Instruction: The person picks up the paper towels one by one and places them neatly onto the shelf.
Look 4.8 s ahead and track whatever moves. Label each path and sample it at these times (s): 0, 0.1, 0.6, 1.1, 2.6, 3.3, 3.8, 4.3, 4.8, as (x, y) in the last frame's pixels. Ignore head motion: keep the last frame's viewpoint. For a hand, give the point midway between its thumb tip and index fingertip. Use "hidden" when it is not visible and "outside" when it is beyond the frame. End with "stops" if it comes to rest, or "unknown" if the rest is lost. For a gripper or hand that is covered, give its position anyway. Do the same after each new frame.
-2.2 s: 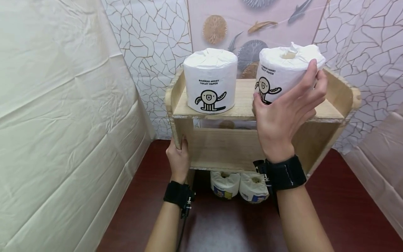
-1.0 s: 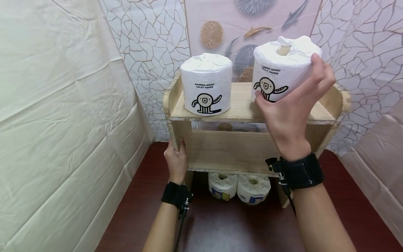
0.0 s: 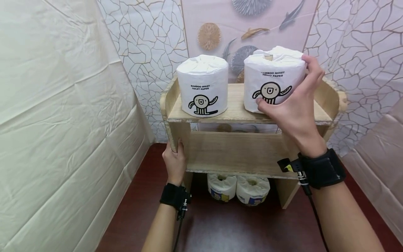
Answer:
right hand: (280, 81) (281, 80) (282, 83) (286, 83) (311, 107) unknown

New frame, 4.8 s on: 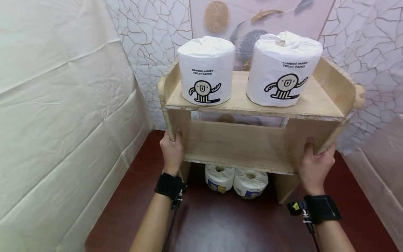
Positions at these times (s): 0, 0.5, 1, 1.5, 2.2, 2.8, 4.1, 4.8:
left hand: (184, 126) (179, 131) (185, 147) (203, 163) (215, 173) (221, 170) stops

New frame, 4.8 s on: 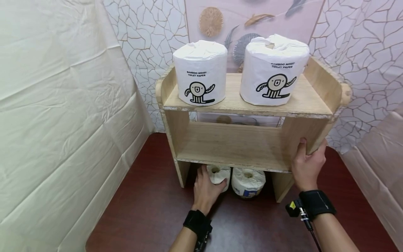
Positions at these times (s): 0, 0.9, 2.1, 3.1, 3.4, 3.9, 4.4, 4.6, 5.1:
wrapped toilet roll with blue and yellow label: (218, 177) (212, 182) (211, 186) (210, 189) (209, 184) (207, 165) (205, 145) (206, 142) (202, 137)
left hand: (219, 169) (215, 176) (213, 181) (213, 185) (212, 178) (209, 155) (208, 135) (209, 131) (205, 125)

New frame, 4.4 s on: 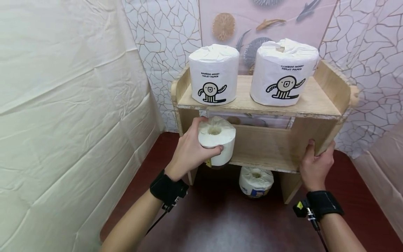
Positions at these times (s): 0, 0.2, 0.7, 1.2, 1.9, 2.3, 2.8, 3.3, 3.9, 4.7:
left hand: (218, 133) (219, 130) (215, 124) (217, 125) (225, 119) (229, 120) (231, 124) (224, 129) (231, 122) (234, 123)

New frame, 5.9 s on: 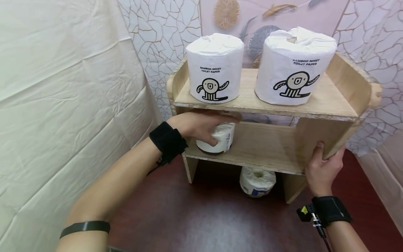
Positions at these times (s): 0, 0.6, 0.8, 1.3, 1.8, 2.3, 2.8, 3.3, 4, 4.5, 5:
left hand: (231, 133) (226, 138) (230, 136) (237, 115) (237, 113) (234, 118) (227, 125) (229, 124) (233, 114) (233, 114) (233, 121)

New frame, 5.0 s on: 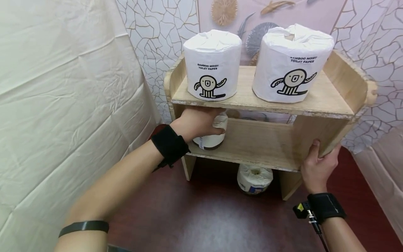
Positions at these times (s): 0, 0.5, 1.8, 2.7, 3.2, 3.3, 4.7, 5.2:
left hand: (231, 119) (231, 127) (226, 136) (241, 113) (240, 113) (238, 113) (225, 115) (232, 113)

